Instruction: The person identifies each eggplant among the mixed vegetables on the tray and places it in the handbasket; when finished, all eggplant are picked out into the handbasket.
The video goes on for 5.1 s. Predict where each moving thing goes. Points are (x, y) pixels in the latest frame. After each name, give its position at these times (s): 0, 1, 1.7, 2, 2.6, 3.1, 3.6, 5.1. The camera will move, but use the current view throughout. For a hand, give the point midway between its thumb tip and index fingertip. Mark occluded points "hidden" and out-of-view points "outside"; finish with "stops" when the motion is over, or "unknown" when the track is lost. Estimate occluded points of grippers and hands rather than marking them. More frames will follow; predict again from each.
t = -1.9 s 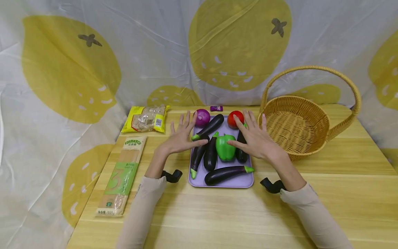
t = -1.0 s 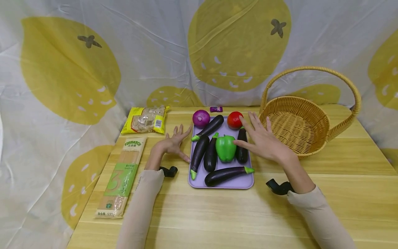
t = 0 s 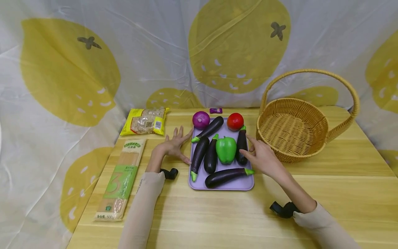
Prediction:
dark purple eggplant: (242, 148) (240, 147) (243, 140) (249, 131) (279, 121) (292, 125) (296, 122) (293, 124)
right hand: (240, 143) (236, 142) (238, 137) (245, 128) (278, 117) (288, 121) (295, 118) (290, 122)

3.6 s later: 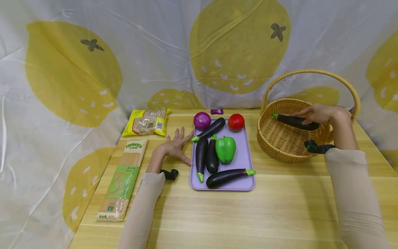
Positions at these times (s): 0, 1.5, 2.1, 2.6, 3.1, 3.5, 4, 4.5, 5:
right hand: (296, 119) (291, 122) (292, 121) (290, 120) (291, 117) (278, 111) (245, 143) (231, 172) (229, 176)

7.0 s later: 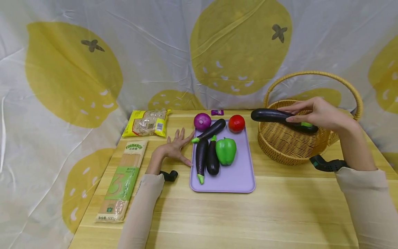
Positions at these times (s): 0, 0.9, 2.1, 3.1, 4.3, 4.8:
dark purple eggplant: (280, 116) (296, 122) (290, 123) (285, 129) stops
right hand: (281, 115) (294, 117) (286, 121) (276, 122) (261, 116) (230, 116)

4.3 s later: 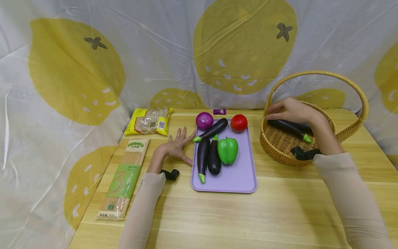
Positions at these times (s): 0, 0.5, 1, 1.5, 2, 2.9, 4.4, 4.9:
dark purple eggplant: (213, 130) (213, 130) (213, 130) (212, 131) (212, 131) (213, 128) (279, 124) (291, 130)
right hand: (264, 116) (233, 116) (214, 123) (213, 127) (213, 129) (215, 126) (282, 121) (293, 127)

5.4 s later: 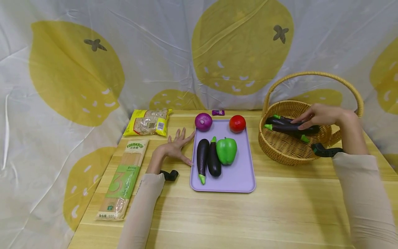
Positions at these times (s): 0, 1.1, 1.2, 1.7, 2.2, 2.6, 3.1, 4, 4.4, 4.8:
dark purple eggplant: (292, 129) (287, 135) stops
right hand: (291, 126) (288, 132) (288, 132) (288, 135) (289, 135) (288, 135) (279, 123) (202, 143) (195, 151) (196, 156)

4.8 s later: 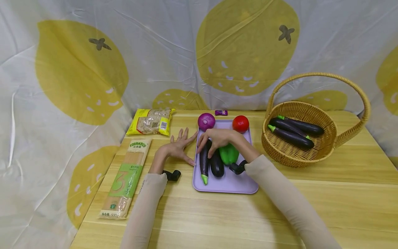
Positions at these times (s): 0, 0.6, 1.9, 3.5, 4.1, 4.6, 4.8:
dark purple eggplant: (204, 160) (203, 161) (250, 133) (291, 130) (290, 133) (291, 138) (291, 138)
right hand: (198, 156) (199, 158) (250, 129) (290, 126) (283, 130) (282, 136) (282, 135)

